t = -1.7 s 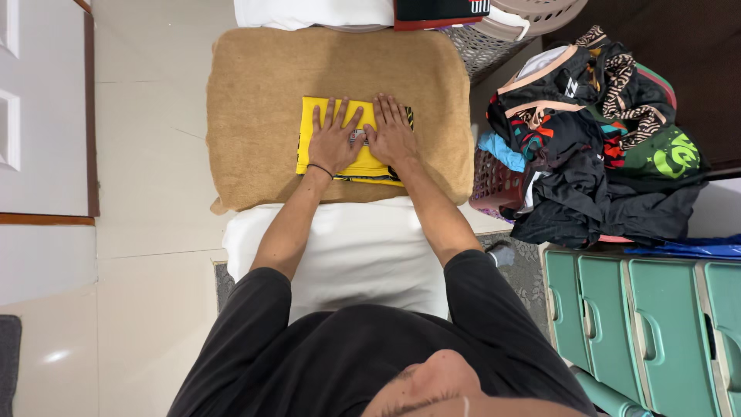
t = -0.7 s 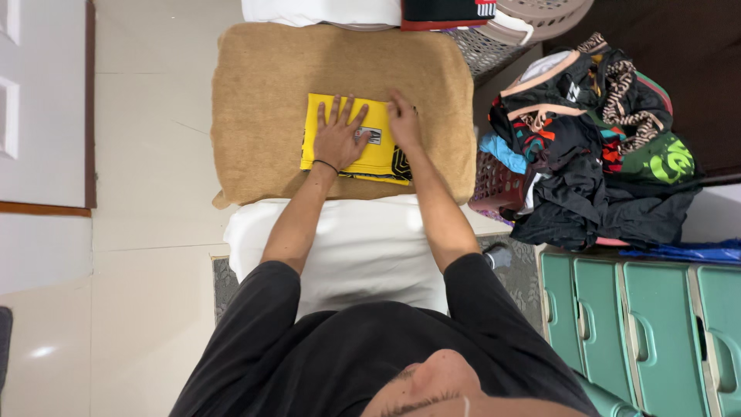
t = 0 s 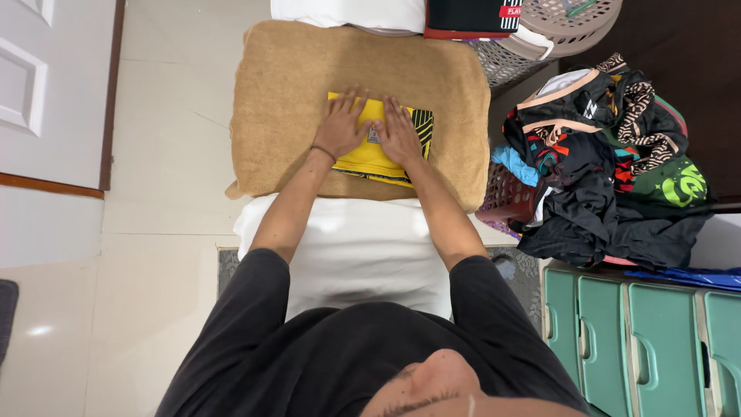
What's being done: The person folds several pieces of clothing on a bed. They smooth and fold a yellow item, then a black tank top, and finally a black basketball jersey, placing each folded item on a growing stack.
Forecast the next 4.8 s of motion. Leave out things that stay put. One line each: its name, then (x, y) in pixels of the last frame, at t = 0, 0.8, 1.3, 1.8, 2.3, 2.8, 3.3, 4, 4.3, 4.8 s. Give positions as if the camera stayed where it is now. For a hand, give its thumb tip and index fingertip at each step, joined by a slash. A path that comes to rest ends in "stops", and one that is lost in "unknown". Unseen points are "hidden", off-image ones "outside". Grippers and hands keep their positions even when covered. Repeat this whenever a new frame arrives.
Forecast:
folded yellow garment with black pattern: (377, 139) (381, 138) (372, 138) (375, 138) (374, 138) (374, 140) (377, 141) (376, 140) (390, 113) (446, 121)
left hand: (371, 126)/(364, 101) (371, 129)/(360, 97) (377, 136)/(378, 112) (381, 137)/(377, 110) (370, 130)/(374, 107) (367, 129)/(365, 105) (336, 130)/(316, 114) (342, 123)/(346, 108) (378, 97)/(384, 68) (448, 69)/(477, 55)
right hand: (377, 120)/(387, 98) (407, 121)/(428, 104) (382, 126)/(395, 101) (391, 126)/(412, 104) (373, 126)/(379, 103) (388, 129)/(404, 105) (426, 132)/(446, 136) (416, 152)/(428, 139) (437, 140)/(424, 138) (456, 105)/(438, 92)

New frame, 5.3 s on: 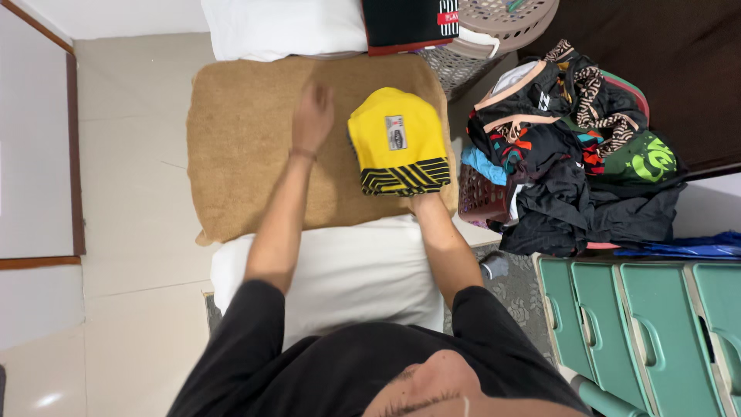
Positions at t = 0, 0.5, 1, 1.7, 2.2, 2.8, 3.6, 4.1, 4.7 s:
folded yellow garment with black pattern: (398, 142) outside outside outside outside outside (439, 52) stops
black basketball jersey with peach trim: (541, 96) (541, 96) (541, 96) (541, 96) (541, 96) (541, 96) (541, 96) (541, 96) (544, 111)
stack of folded black and red clothes: (410, 23) (410, 23) hidden hidden hidden (388, 12) (403, 47) stops
left hand: (331, 94)/(324, 91) (346, 153)/(336, 141) (347, 150)/(338, 138) (346, 150)/(338, 137) (348, 151)/(340, 139) (348, 150)/(341, 138) (352, 151)/(343, 138) (353, 145)/(346, 131) (470, 191)/(480, 155)
right hand: (424, 121)/(398, 108) outside outside (471, 24)/(455, 40) (433, 21)/(412, 18) outside (432, 69)/(419, 75) (484, 147)/(484, 143) (525, 114)/(533, 107)

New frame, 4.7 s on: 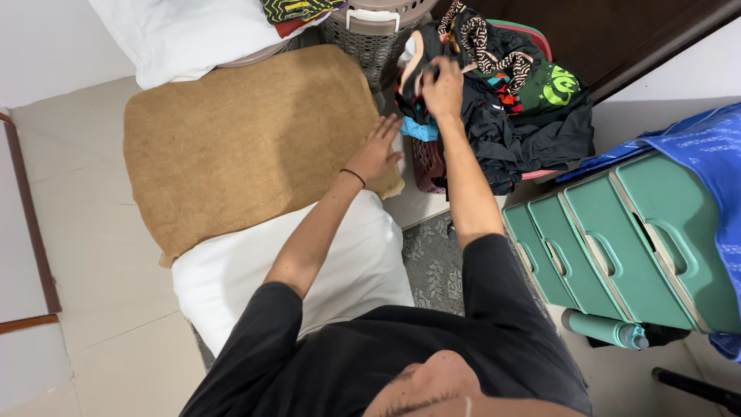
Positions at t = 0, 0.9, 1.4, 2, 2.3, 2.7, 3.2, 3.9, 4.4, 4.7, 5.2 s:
black basketball jersey with peach trim: (446, 60) (279, 185) (274, 177) (259, 93) (276, 174) (293, 199) (270, 159) (272, 159) (266, 159) (269, 169) (325, 153)
left hand: (399, 154)/(397, 117) (186, 173)/(186, 163) (153, 192)/(151, 181) (108, 140)/(100, 124) (154, 226)/(158, 216) (101, 216)/(106, 203) (164, 200)/(139, 206) (159, 211)/(145, 208) (140, 206)/(129, 203) (148, 207)/(141, 196) (294, 213)/(301, 203)
right hand: (427, 67)/(433, 59) (333, 194)/(335, 172) (373, 112)/(374, 105) (416, 64)/(421, 53) (409, 173)/(408, 159) (428, 72)/(423, 75) (386, 167)/(403, 182) (409, 163)/(407, 157) (400, 192)/(400, 178) (404, 171)/(409, 155) (311, 183)/(300, 172)

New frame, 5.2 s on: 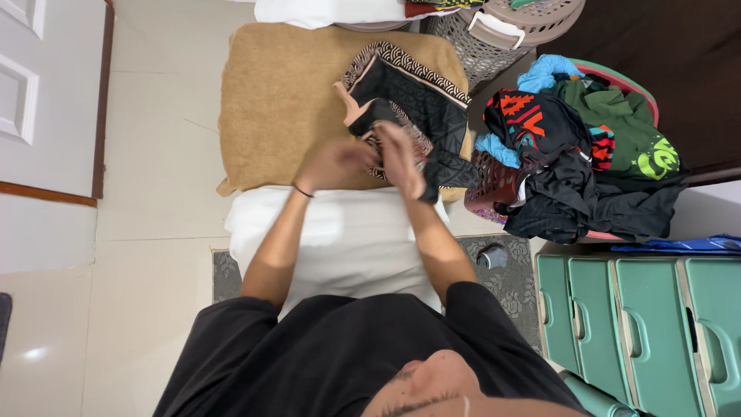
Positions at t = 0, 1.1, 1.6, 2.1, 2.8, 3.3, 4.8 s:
black basketball jersey with peach trim: (408, 118) (351, 125) (372, 74) (368, 74) (360, 130) (358, 137) (321, 151)
left hand: (360, 163)/(370, 157) (272, 137)/(266, 120) (262, 50)/(243, 2) (248, 76)/(247, 60) (236, 135)/(241, 138) (233, 140)/(228, 149) (115, 127)/(96, 111)
right hand: (380, 143)/(375, 128) (436, 115)/(428, 106) (523, 38)/(513, 43) (509, 101)/(500, 103) (470, 184)/(467, 187) (467, 210)/(463, 210) (507, 162)/(507, 150)

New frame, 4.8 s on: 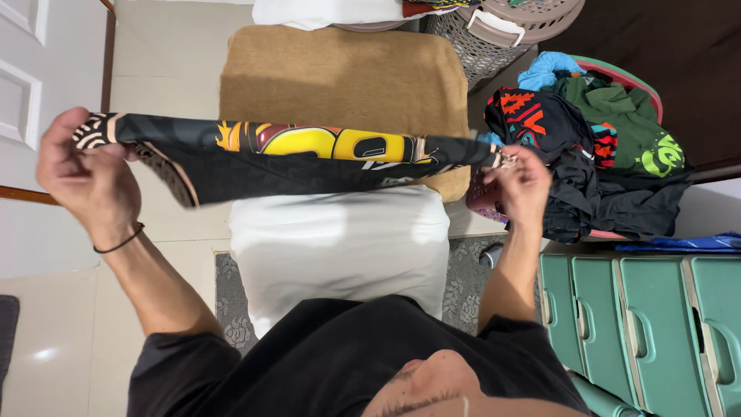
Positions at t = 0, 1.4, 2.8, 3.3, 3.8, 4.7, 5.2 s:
black basketball jersey with peach trim: (315, 156) (328, 187) (404, 85) (420, 65) (378, 46) (347, 108) (345, 104)
left hand: (109, 138)/(90, 123) (303, 49)/(309, 43) (427, 163)/(397, 140) (358, 137)/(353, 119) (200, 36)/(193, 28) (214, 29)/(211, 33) (217, 20)/(212, 20)
right hand: (501, 162)/(501, 150) (368, 222)/(358, 214) unknown

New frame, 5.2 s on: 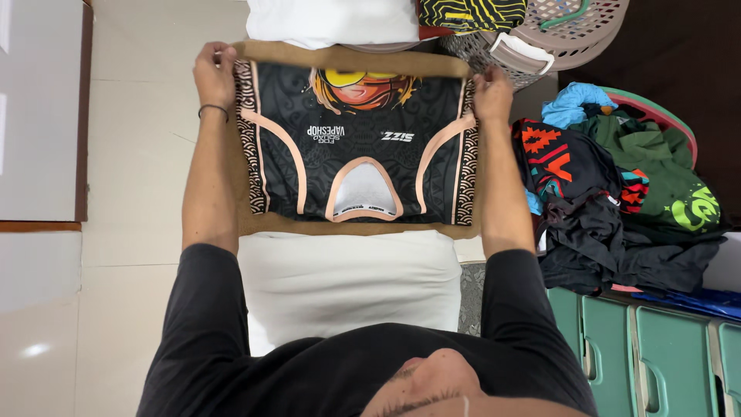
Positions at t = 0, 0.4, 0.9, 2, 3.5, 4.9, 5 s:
black basketball jersey with peach trim: (358, 139) (361, 143) (361, 142) (358, 151) (362, 166) (360, 161) (360, 160)
left hand: (229, 49)/(224, 48) (323, 112)/(310, 86) (285, 106)/(279, 89) (253, 191)/(248, 192) (361, 231)/(345, 186) (359, 229)/(347, 180) (358, 228)/(348, 179)
right hand: (477, 74)/(487, 70) (384, 113)/(400, 85) (440, 102)/(455, 82) (399, 191)/(399, 170) (362, 220)/(367, 187) stops

